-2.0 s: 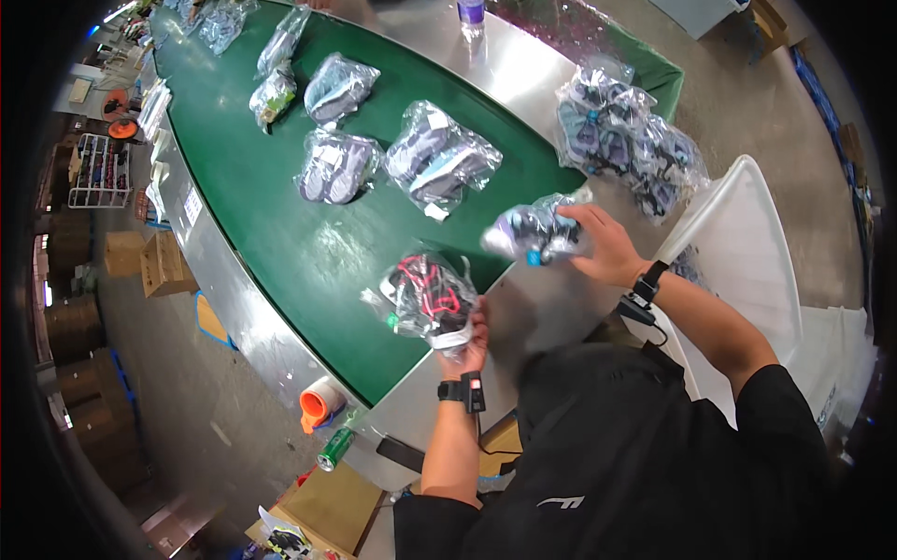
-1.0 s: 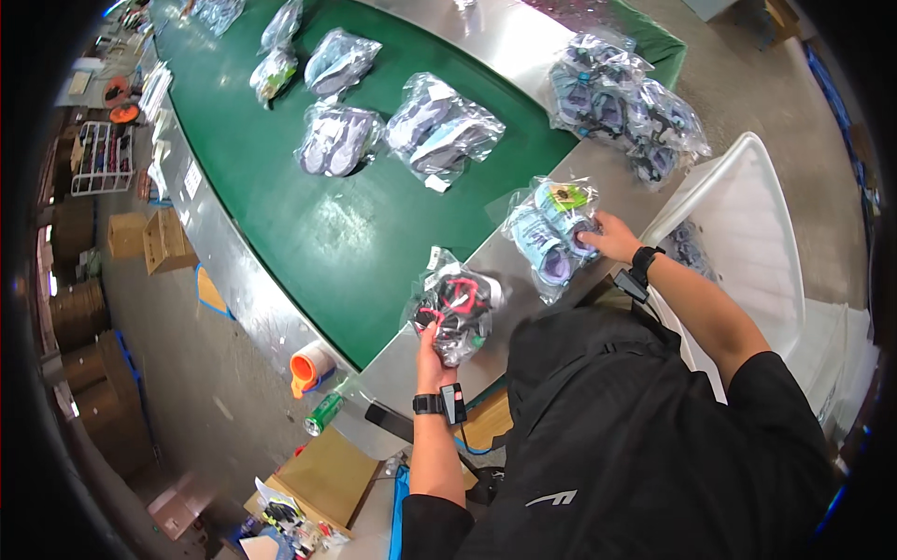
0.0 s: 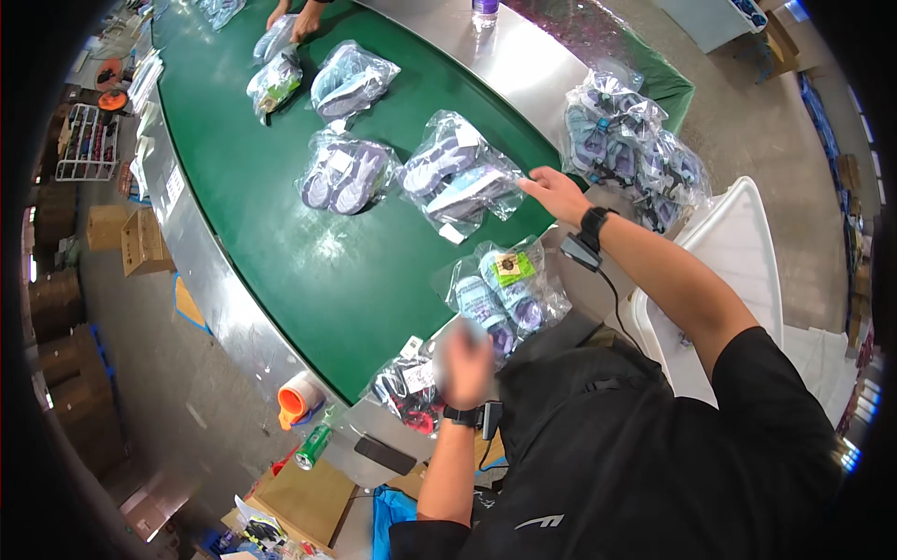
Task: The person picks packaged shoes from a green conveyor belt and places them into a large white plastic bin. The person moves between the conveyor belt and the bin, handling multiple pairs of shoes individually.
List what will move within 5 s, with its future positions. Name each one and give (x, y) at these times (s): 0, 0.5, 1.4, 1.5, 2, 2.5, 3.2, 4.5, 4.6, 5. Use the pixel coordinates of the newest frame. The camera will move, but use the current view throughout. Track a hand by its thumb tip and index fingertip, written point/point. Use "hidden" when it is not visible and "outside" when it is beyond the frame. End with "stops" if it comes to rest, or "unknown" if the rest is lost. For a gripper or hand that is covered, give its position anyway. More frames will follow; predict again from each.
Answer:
bagged light blue shoes: (502, 291) (504, 288) (503, 289) (513, 296) (650, 344) (723, 358) hidden hidden hidden hidden
bagged light blue shoes: (457, 175) (458, 178) (572, 253) (581, 263) (663, 328) (712, 379) hidden hidden hidden hidden
bagged light blue shoes: (600, 144) (600, 144) (600, 144) (600, 144) (600, 144) (600, 144) (600, 144) (576, 268) (590, 296) (679, 321)
bagged light blue shoes: hidden hidden hidden hidden hidden hidden (693, 190) (636, 219) (659, 264) (704, 349)
left hand: (489, 341)/(461, 327) (495, 335)/(464, 319) (489, 322)/(461, 298) (485, 316)/(469, 297) (606, 337)/(601, 327) (683, 362)/(678, 343) (579, 225)/(565, 216) (539, 275)/(527, 257) (550, 298)/(530, 267) (663, 310)/(654, 276)
right hand: (522, 185)/(535, 181) (496, 205)/(503, 170) (585, 285)/(595, 255) (586, 291)/(601, 264) (672, 347)/(677, 331) (709, 405)/(713, 404) (711, 233)/(705, 227) (657, 245)/(657, 203) (676, 284)/(676, 247) (717, 366)/(716, 353)

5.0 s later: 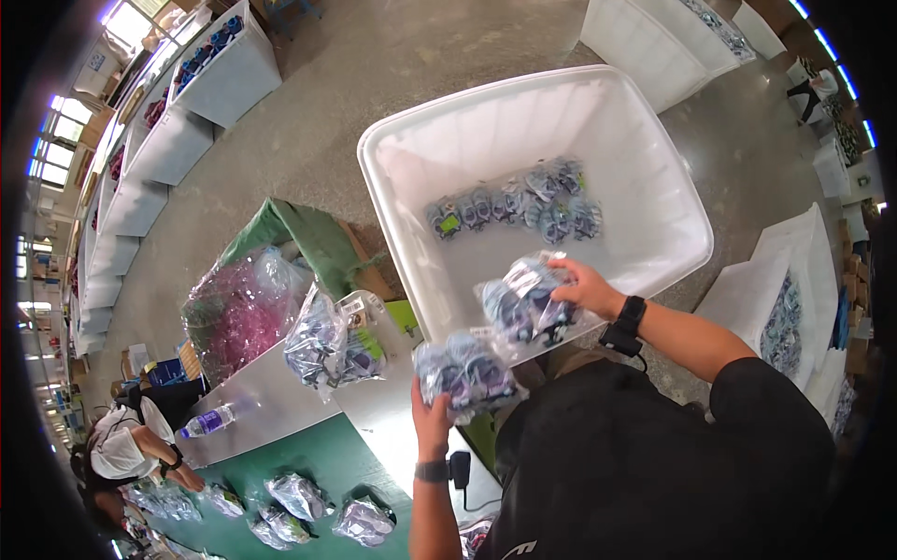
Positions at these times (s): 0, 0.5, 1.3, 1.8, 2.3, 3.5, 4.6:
bagged light blue shoes: (364, 519) (364, 519) (373, 522) (373, 514) (390, 523) (381, 511) (494, 266)
bagged light blue shoes: (299, 496) (299, 496) (299, 496) (299, 496) (308, 498) (381, 467) (612, 260)
left hand: (445, 395)/(420, 375) (475, 384)/(467, 379) (397, 522)/(384, 533) (398, 510)/(392, 514) (435, 520)/(419, 522) (393, 505)/(396, 495) (474, 296)/(443, 294)
right hand: (553, 296)/(546, 271) (574, 270)/(571, 255) (455, 384)/(447, 372) (345, 452)/(351, 447) (318, 484)/(302, 452) (381, 439)/(390, 422) (626, 255)/(620, 258)

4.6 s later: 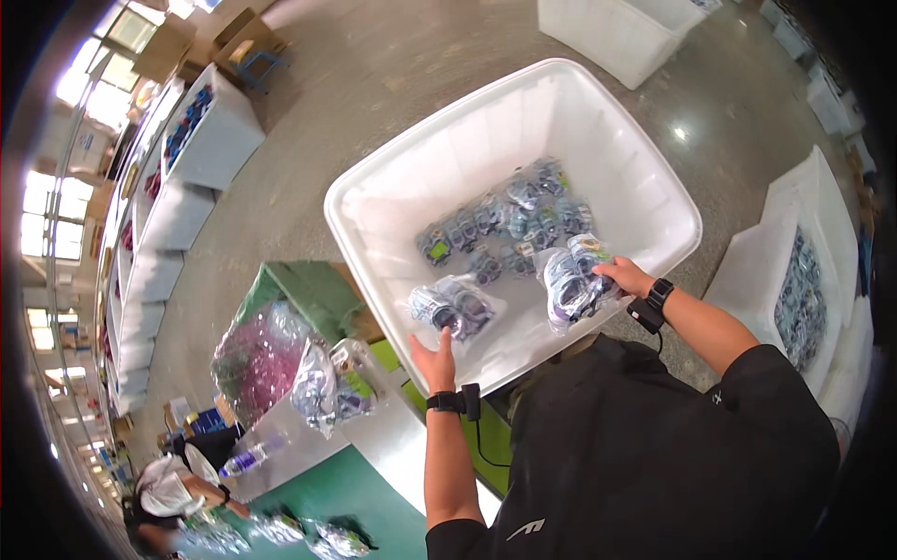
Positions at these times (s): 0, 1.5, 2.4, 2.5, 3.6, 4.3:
bagged light blue shoes: (319, 558) (319, 558) (319, 558) (319, 558) (362, 536) (396, 487)
left hand: (446, 334)/(421, 334) (469, 543)/(461, 551) (377, 547)/(376, 549) (372, 544)/(371, 545) (378, 516)/(368, 523) (396, 509)/(394, 508)
right hand: (595, 268)/(593, 270) (485, 331)/(487, 328) (401, 450)/(401, 442) (401, 447)/(401, 439) (392, 456)/(396, 450) (395, 443)/(381, 435)

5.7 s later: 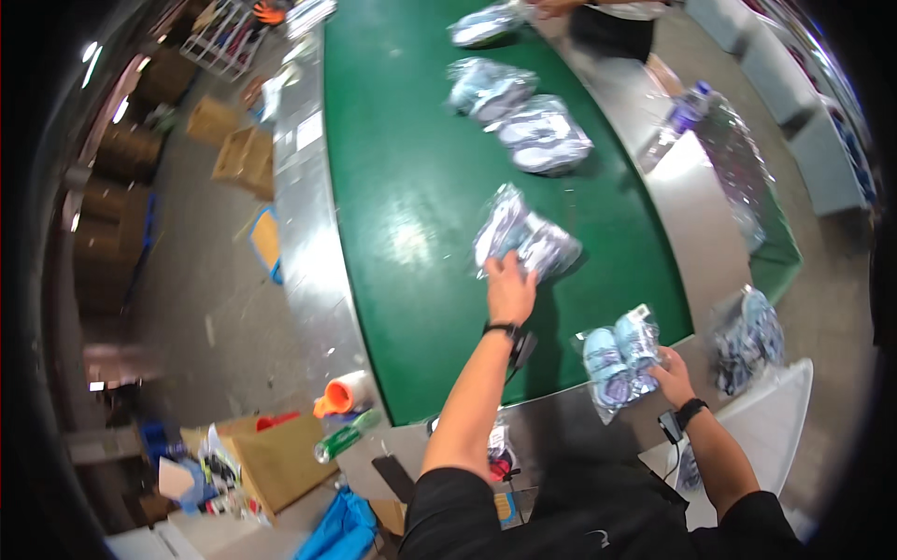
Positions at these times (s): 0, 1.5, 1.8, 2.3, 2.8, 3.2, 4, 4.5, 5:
bagged light blue shoes: (524, 241) (673, 439) (688, 467) (710, 469) hidden hidden hidden hidden hidden
bagged light blue shoes: (621, 361) (718, 491) (702, 536) (707, 505) hidden hidden hidden hidden hidden
bagged light blue shoes: (542, 134) (542, 134) (542, 134) (542, 134) (542, 134) (542, 134) (570, 214) (634, 375) (683, 456)
left hand: (532, 273)/(515, 257) (680, 431)/(672, 434) (700, 463)/(689, 466) (708, 457)/(712, 435) (645, 418)/(642, 405) (588, 316)/(579, 303) (574, 225)/(536, 187) (634, 403)/(629, 372) (685, 482)/(704, 461)
right hand: (653, 372)/(657, 352) (710, 478)/(708, 473) (689, 531)/(687, 527) (684, 513)/(685, 514) (685, 499)/(681, 498) (703, 480)/(700, 477) (689, 490)/(690, 486) (712, 449)/(720, 429) (700, 505)/(727, 484)

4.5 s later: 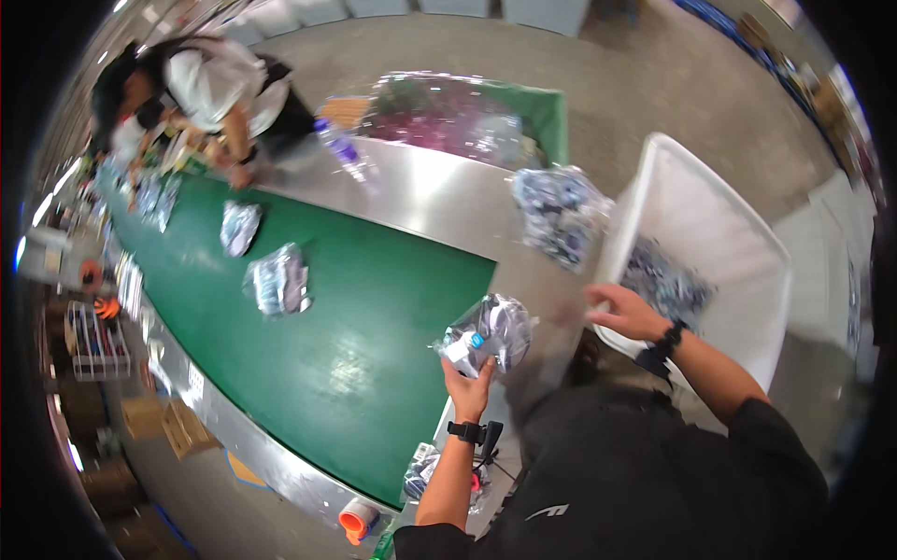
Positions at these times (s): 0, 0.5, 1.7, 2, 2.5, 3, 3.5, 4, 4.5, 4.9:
bagged light blue shoes: (485, 336) (607, 339) (649, 302) hidden hidden hidden hidden hidden hidden hidden
bagged light blue shoes: (279, 280) (279, 280) (279, 280) (279, 280) (279, 280) (300, 290) (369, 300) (405, 316) (669, 330) (750, 336)
left hand: (491, 359)/(463, 345) (612, 357)/(604, 329) (531, 396)/(517, 386) (497, 394)/(486, 388) (395, 335)/(379, 329) (339, 300)/(315, 298) (370, 315)/(382, 306) (394, 336)/(405, 326) (603, 328)/(610, 322) (610, 367)/(600, 359)
right hand: (593, 318)/(590, 294) (647, 358)/(647, 321) (690, 364)/(692, 362) (684, 359)/(686, 353) (689, 361)/(689, 358) (681, 357)/(682, 350) (668, 335)/(670, 326) (652, 336)/(653, 328) (656, 371)/(661, 330) (722, 357)/(730, 338)

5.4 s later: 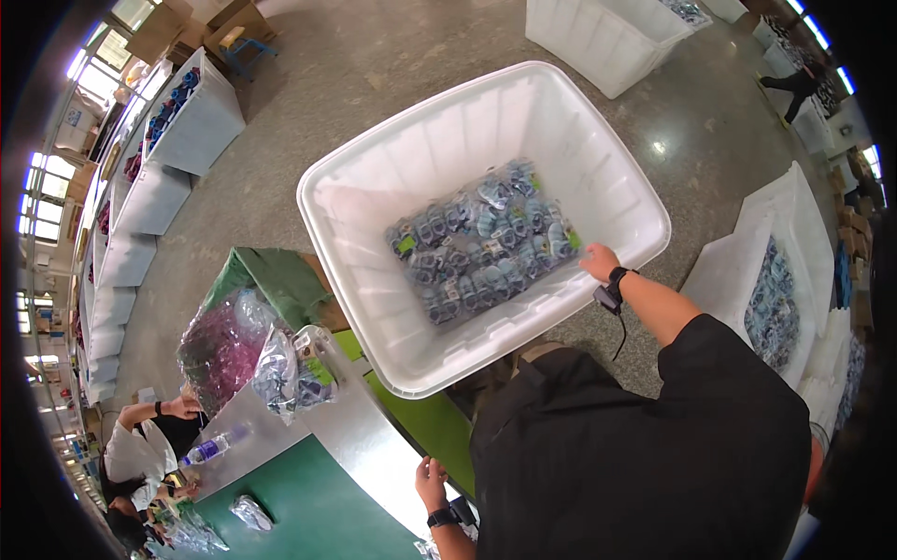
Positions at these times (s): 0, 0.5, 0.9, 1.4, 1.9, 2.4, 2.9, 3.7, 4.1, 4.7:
bagged light blue shoes: (252, 512) (252, 512) (252, 512) (252, 512) (252, 512) (252, 512) (252, 512) (265, 503) (291, 500) (308, 483)
left hand: (433, 460)/(430, 458) (404, 458)/(404, 454) (389, 461)/(389, 456) (400, 458)/(402, 455) (443, 470)/(448, 470) (404, 486)/(405, 483) (331, 500)/(333, 498) (283, 498)/(271, 507) (300, 507)/(304, 493) (309, 505)/(309, 485)
right hand: (581, 263)/(588, 252) (528, 307)/(530, 292) (529, 319)/(533, 304) (543, 315)/(546, 302) (542, 295)/(543, 283) (534, 277)/(531, 271) (501, 304)/(498, 295) (454, 356)/(453, 338) (438, 360)/(437, 343) (400, 384)/(398, 373)

